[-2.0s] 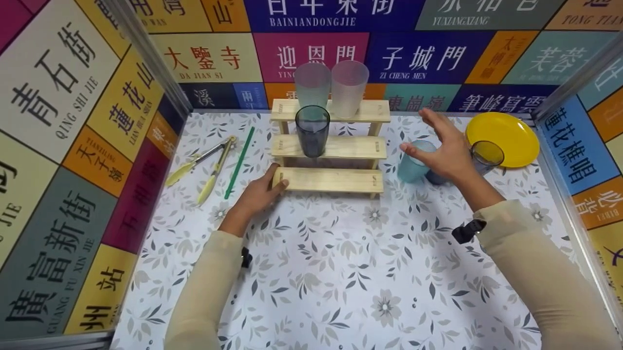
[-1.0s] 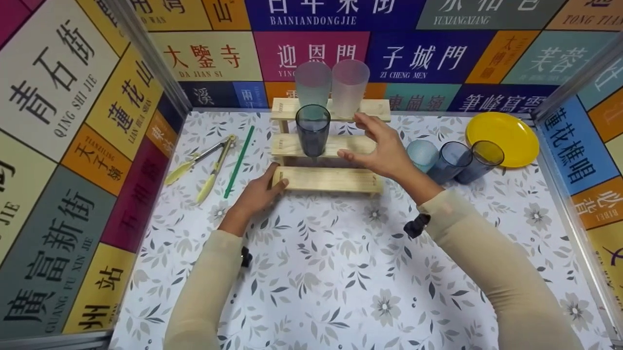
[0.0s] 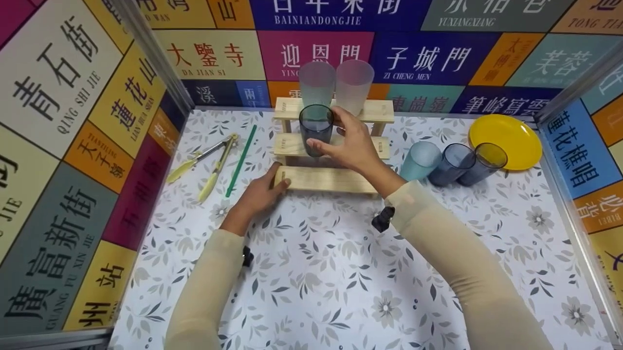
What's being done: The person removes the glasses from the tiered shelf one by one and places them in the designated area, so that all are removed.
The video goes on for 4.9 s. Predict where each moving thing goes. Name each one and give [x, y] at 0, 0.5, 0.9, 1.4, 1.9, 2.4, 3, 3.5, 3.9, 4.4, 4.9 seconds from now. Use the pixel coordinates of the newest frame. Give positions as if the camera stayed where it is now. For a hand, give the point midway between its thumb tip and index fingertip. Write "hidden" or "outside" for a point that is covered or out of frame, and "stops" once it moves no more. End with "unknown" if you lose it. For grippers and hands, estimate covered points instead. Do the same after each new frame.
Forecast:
dark smoky glass: [316, 129] [316, 129] [316, 129] [316, 128] [320, 128] [328, 130] [347, 132] [359, 136] [369, 141] [383, 145] [394, 151]
right hand: [323, 122] [317, 118] [317, 117] [316, 117] [320, 116] [329, 117] [348, 119] [359, 124] [370, 128] [385, 133] [398, 139]

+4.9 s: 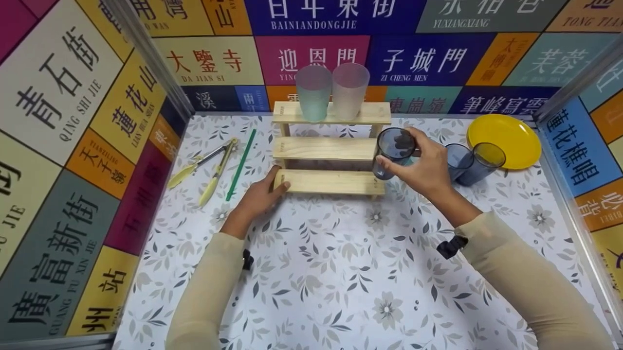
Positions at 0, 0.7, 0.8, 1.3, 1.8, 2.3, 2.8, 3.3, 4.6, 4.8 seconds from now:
dark smoky glass: [391, 153] [405, 157] [407, 158] [413, 164] [419, 173] [423, 180] [424, 186] [423, 187] [422, 186] [418, 190]
right hand: [395, 140] [408, 146] [410, 147] [416, 154] [422, 164] [427, 171] [428, 179] [428, 179] [430, 175] [434, 171]

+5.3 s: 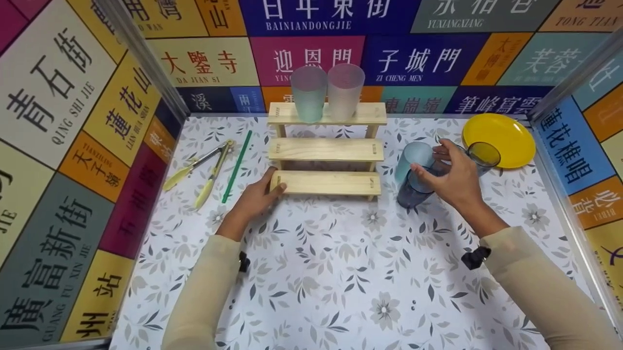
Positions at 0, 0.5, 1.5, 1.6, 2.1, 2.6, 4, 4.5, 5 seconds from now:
frosted pale pink cup: [345, 92] [345, 92] [345, 92] [345, 92] [345, 92] [345, 90] [351, 92] [360, 93] [378, 96]
right hand: [430, 149] [410, 126] [370, 98] [367, 96] [355, 85] [353, 76] [353, 75] [363, 77] [381, 81]

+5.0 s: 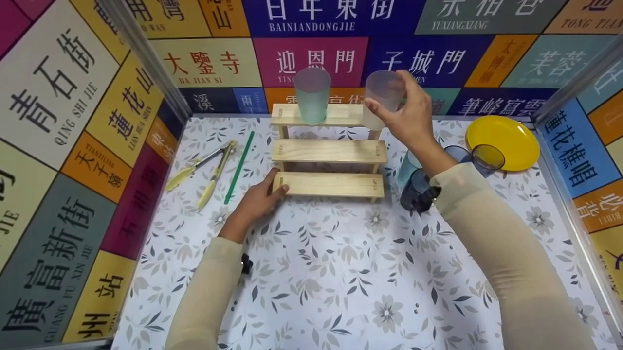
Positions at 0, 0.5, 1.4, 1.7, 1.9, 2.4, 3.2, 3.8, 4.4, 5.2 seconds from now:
frosted pale pink cup: [382, 98] [398, 106] [417, 122] [426, 129] [432, 136] [445, 143] [464, 156] [471, 161] [469, 172] [461, 188]
right hand: [385, 83] [401, 91] [422, 107] [430, 115] [436, 120] [450, 127] [469, 140] [475, 148] [471, 160] [464, 178]

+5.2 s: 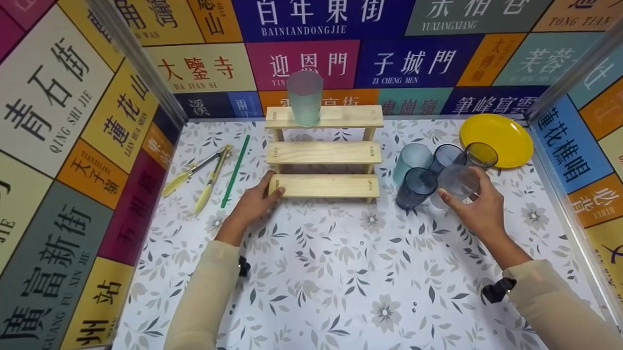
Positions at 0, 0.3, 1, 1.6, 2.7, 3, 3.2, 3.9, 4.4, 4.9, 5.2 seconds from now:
frosted pale pink cup: [455, 186] [452, 189] [448, 192] stops
right hand: [457, 176] [455, 179] [453, 182] [455, 182] [462, 169] [462, 160] [460, 153] [434, 130] [410, 120] [379, 114] [364, 110]

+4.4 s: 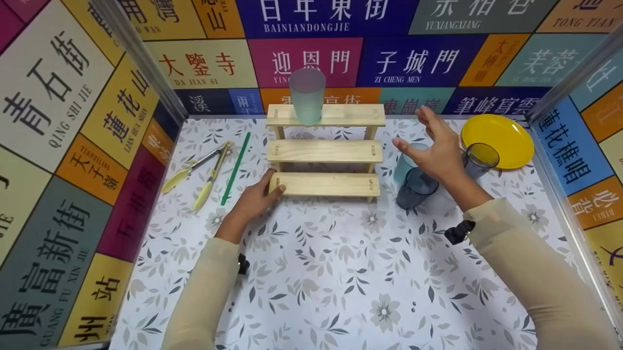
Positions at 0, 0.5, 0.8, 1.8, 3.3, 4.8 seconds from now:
frosted pale green cup: [308, 96] [308, 96] [308, 96] [308, 96] [308, 96] [343, 97]
right hand: [413, 120] [381, 113] [367, 108] [326, 90] [311, 78] [347, 82]

